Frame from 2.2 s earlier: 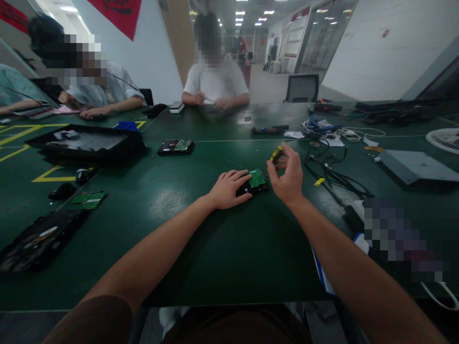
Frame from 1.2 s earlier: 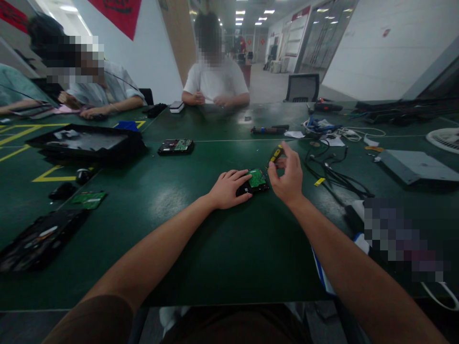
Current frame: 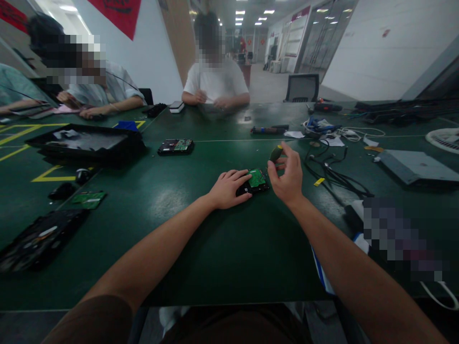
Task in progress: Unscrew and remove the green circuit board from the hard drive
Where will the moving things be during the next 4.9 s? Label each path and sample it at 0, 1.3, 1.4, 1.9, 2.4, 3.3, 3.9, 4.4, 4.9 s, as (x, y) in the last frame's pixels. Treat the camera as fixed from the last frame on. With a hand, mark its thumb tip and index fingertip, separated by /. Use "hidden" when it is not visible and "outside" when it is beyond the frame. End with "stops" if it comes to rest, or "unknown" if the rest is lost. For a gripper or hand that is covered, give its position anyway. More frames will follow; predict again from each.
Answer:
right hand: (272, 164)/(283, 142) (271, 163)/(283, 142) (271, 164)/(282, 143) (273, 163)/(284, 141) (272, 165)/(282, 141) (282, 170)/(279, 169) (272, 177)/(272, 177) stops

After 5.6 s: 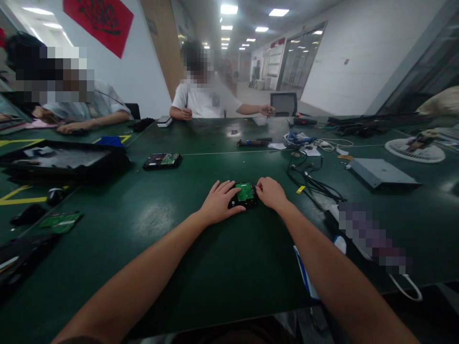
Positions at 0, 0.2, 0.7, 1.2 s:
yellow and black screwdriver: hidden (263, 181) (260, 174) (265, 166)
right hand: (258, 186)/(258, 187) (263, 182)/(261, 176) (256, 176)/(254, 162) (258, 173)/(271, 151)

